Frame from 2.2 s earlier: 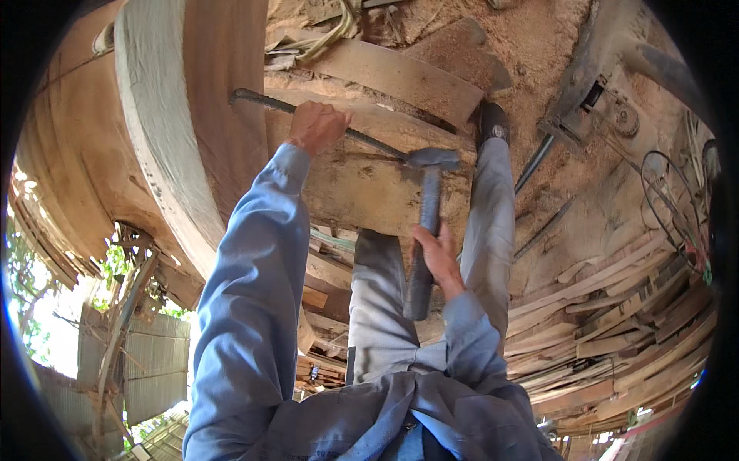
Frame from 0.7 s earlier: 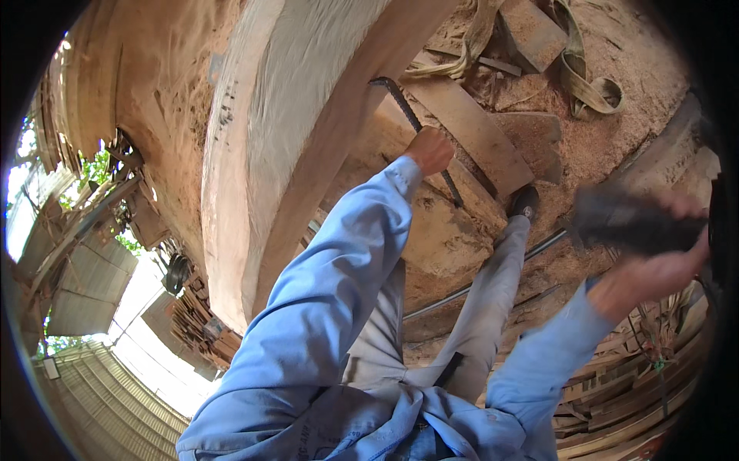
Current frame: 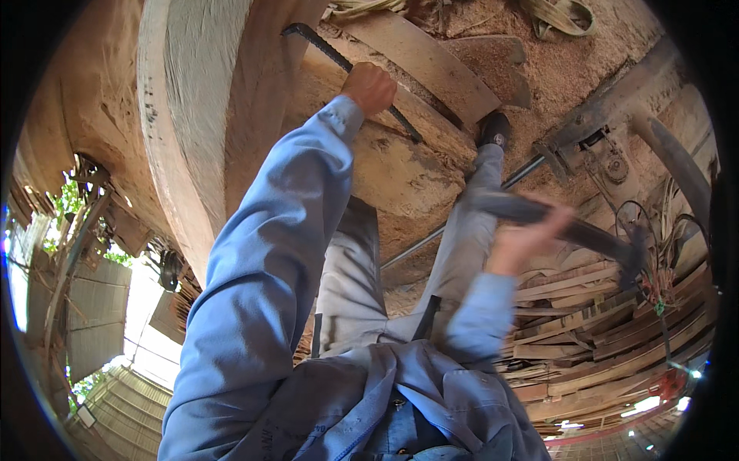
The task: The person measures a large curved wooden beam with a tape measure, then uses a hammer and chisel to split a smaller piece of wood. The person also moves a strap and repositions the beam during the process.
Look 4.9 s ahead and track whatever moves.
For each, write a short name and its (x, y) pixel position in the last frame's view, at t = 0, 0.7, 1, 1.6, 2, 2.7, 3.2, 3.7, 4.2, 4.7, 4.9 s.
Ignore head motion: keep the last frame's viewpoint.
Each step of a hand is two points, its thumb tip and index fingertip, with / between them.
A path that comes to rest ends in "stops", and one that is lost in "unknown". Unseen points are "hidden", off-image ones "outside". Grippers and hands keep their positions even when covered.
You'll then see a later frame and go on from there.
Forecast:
dark-handled sledge hammer: (566, 228) (391, 102) (512, 211) (400, 302) (362, 304) (307, 320) (246, 318) (236, 294) (250, 298) (316, 335) (340, 342)
ribbed hooked iron bar: (357, 76) (362, 59) (374, 87) (377, 91) (377, 91) (377, 91) hidden hidden hidden hidden hidden
left hand: (392, 89)/(377, 95) (406, 90)/(398, 90) (443, 120)/(434, 103) (309, 298)/(310, 298) (374, 317)/(377, 313) (375, 330)/(382, 329) (336, 340)/(342, 336) (322, 339)/(327, 338) (297, 328)/(299, 325) (309, 333)/(312, 333) (304, 332)/(307, 331)
right hand: (551, 201)/(534, 201) (375, 136)/(388, 128) (501, 247)/(513, 226) (397, 318)/(410, 313) (369, 319)/(381, 313) (313, 321)/(319, 320) (251, 321)/(251, 316) (236, 294)/(239, 292) (249, 298)/(247, 294) (310, 335)/(317, 331) (333, 342)/(342, 338)

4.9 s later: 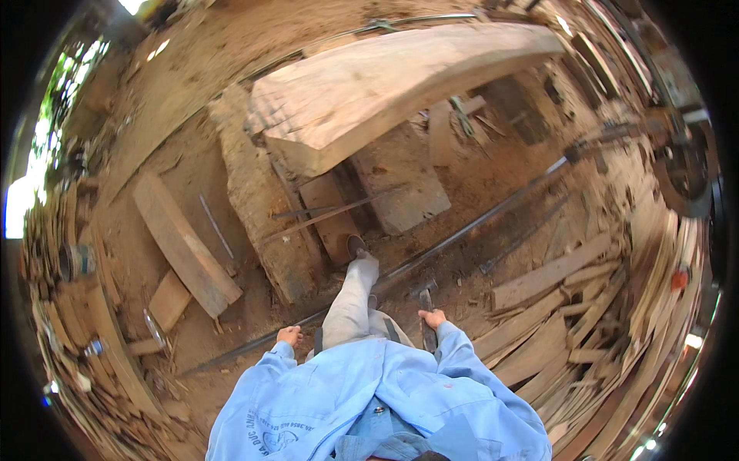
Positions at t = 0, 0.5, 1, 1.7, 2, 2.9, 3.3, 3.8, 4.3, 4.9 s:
dark-handled sledge hammer: (428, 317) (406, 385) (348, 360) (293, 374) (283, 359) (257, 344) (245, 321) (232, 290) (221, 259) (219, 267)
left hand: (299, 326)/(301, 330) (265, 339)/(266, 342) (208, 355)/(208, 355) (191, 298)/(194, 298) (179, 290)/(181, 292) (185, 218)/(188, 221) (182, 198)/(183, 203) (183, 206)/(183, 212) (186, 171)/(188, 175) (200, 176)/(202, 180)
right hand: (419, 313)/(429, 313) (397, 385)/(408, 389) (339, 359)/(359, 360) (282, 373)/(296, 379) (272, 359)/(283, 366) (243, 340)/(254, 352) (229, 332)/(244, 345) (229, 312)/(246, 325) (212, 277)/(219, 282) (205, 280)/(214, 286)

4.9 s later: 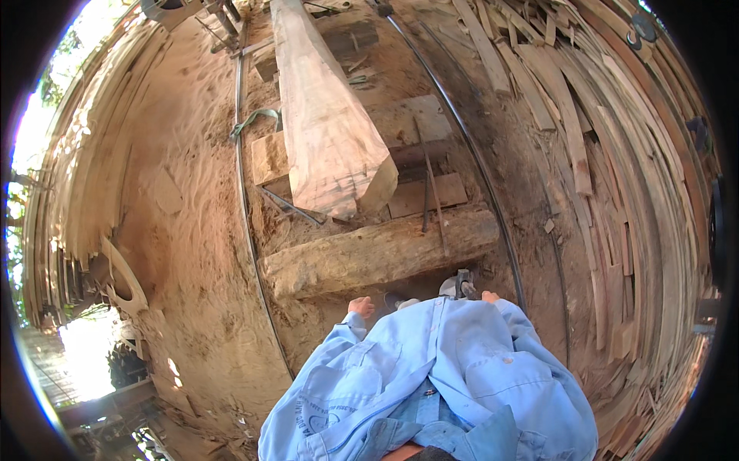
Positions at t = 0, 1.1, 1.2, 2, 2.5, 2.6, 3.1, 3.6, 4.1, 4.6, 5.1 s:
dark-handled sledge hammer: (466, 288) (469, 290) (468, 290) (486, 287) (467, 287) (466, 290) (460, 297) (455, 295) (490, 199) (413, 198) (507, 167)
flat hooked iron bar: (426, 202) (426, 202) (426, 202) (426, 202) (426, 202) (426, 202) (425, 200) (400, 210) (405, 205) (401, 202) (407, 208)
left hand: (369, 298)/(371, 299) (371, 308)/(373, 310) (370, 308)/(373, 311) (413, 291)/(401, 297) (432, 221)/(432, 214) (433, 215)/(435, 209) (427, 207)/(428, 203) (406, 217)/(405, 219) stops
right hand: (478, 303)/(483, 298) (478, 305)/(485, 299) (477, 306)/(485, 300) (479, 284)/(488, 287) (463, 283)/(466, 287) (462, 287)/(464, 291) (457, 295)/(458, 299) (453, 293)/(454, 295) (489, 189)/(491, 188) (409, 197)/(412, 198) (514, 162)/(512, 166)

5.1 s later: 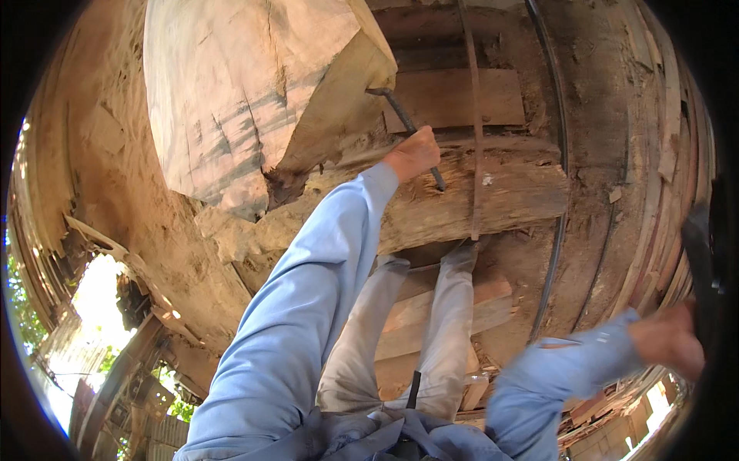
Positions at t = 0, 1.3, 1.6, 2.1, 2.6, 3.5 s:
dark-handled sledge hammer: (700, 282) (569, 325) hidden (471, 328) (492, 349) hidden
left hand: (418, 151)/(415, 154) (424, 157)/(437, 145) (327, 336)/(322, 324) (354, 316)/(351, 302) (309, 318)/(302, 305) (379, 303)/(371, 294)

